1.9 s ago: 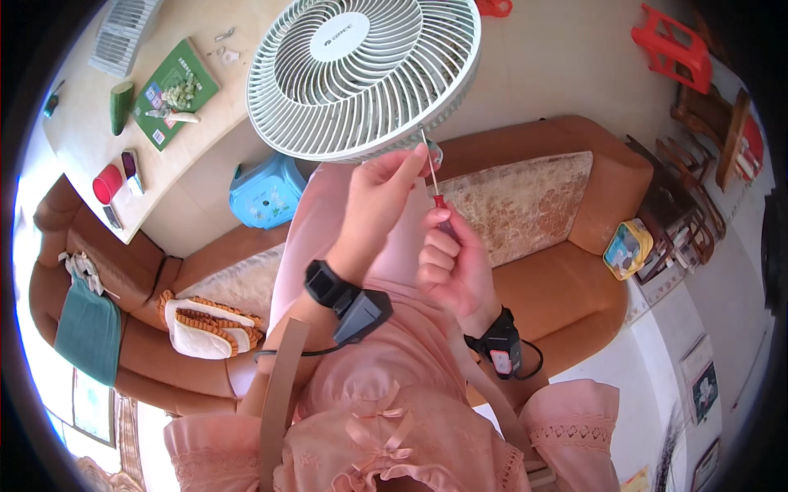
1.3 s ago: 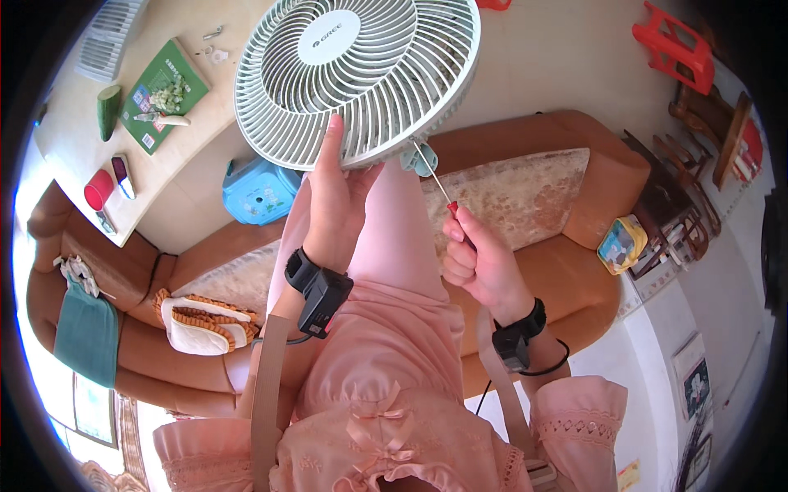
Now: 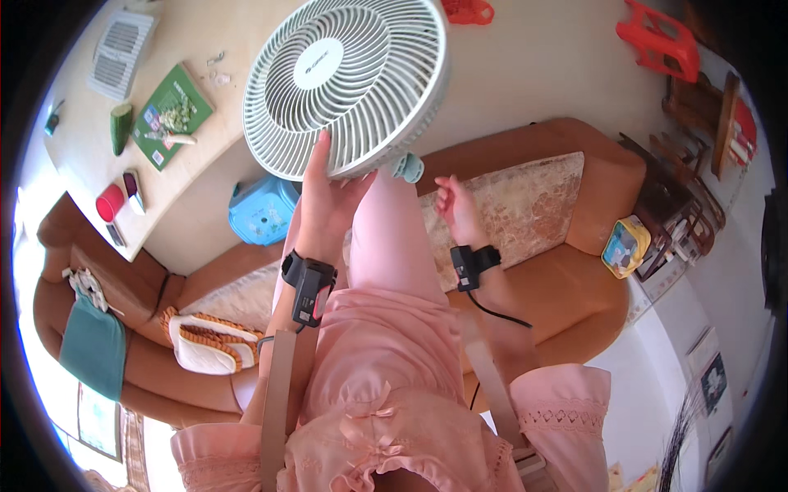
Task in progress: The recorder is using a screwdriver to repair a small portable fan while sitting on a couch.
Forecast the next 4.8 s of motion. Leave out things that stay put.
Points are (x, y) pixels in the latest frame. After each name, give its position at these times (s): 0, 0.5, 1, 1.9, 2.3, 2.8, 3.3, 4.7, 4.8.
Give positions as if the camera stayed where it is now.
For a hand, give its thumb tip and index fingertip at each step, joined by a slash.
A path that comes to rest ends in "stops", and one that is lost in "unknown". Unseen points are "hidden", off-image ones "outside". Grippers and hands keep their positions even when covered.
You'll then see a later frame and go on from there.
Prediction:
pale green electric fan: (345, 86) (347, 80) (331, 95) (306, 108) (373, 96) (344, 130) (346, 125) (340, 120) (340, 120)
red-handled screwdriver: hidden (512, 73) (512, 73) (511, 64) (565, 93) (484, 251) (434, 241) (441, 191) (441, 189)
left hand: (323, 135)/(342, 134) (312, 131)/(333, 129) (317, 176)/(272, 172) (264, 210)/(237, 200) (339, 149)/(306, 138) (358, 157)/(333, 151) (380, 145)/(380, 143) stops
right hand: (449, 177)/(437, 187) (465, 252)/(455, 256) (509, 126)/(507, 125) (499, 64)/(500, 63) (588, 72)/(565, 63) (541, 227)/(520, 204) (484, 193)/(470, 184) (478, 208)/(467, 195) (477, 206)/(467, 195)

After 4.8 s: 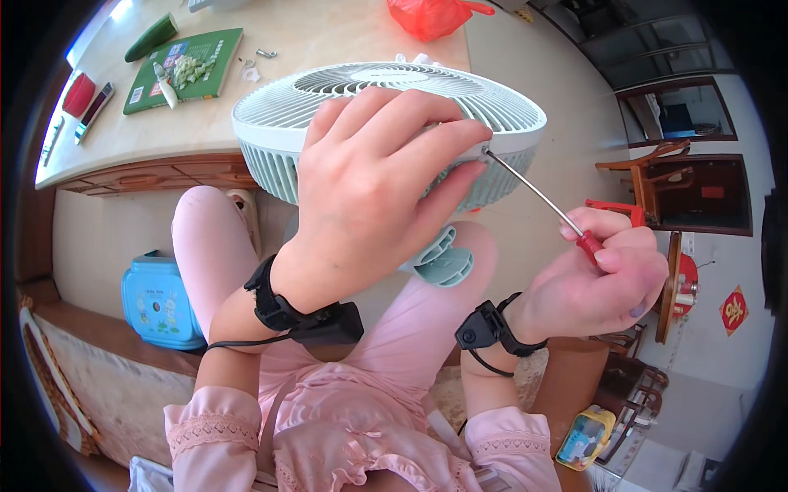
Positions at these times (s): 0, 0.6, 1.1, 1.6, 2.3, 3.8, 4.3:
pale green electric fan: (389, 133) (381, 139) (370, 135) (362, 136) (358, 147) (353, 155) (354, 153)
red-handled screwdriver: (580, 235) (584, 221) (592, 243) (595, 260) (590, 266) (605, 239) (621, 239)
left hand: (456, 165)/(475, 134) (395, 213)/(440, 113) (417, 199)/(438, 128) (410, 197)/(427, 132) (396, 212)/(425, 142) (400, 214)/(427, 147) (404, 215)/(430, 148)
right hand: (645, 250)/(604, 260) (676, 278)/(711, 235) (685, 329)/(677, 316) (718, 369)/(645, 360) (680, 383)/(647, 339) (696, 321)/(694, 294) unknown

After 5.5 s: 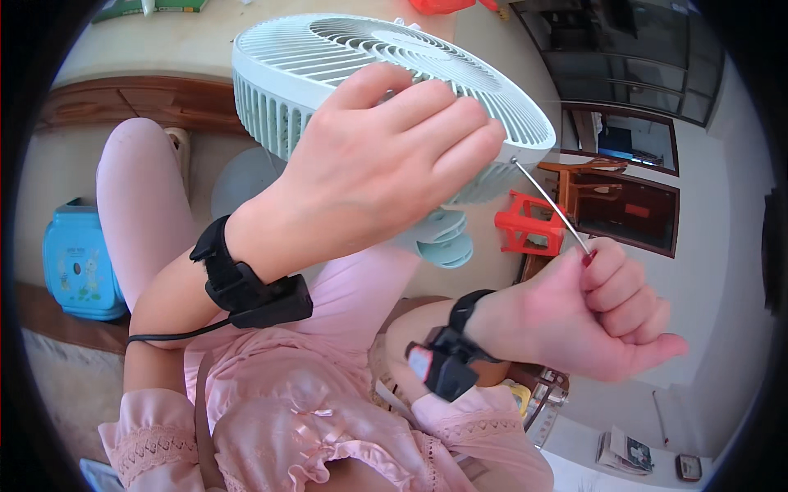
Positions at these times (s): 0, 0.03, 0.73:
red-handled screwdriver: (585, 251) (589, 250) (613, 228)
left hand: (433, 180)/(484, 127) (429, 180)/(483, 127) (415, 180)/(492, 123)
right hand: (685, 331)/(620, 333) (688, 327)/(623, 331) (687, 325)/(708, 266)

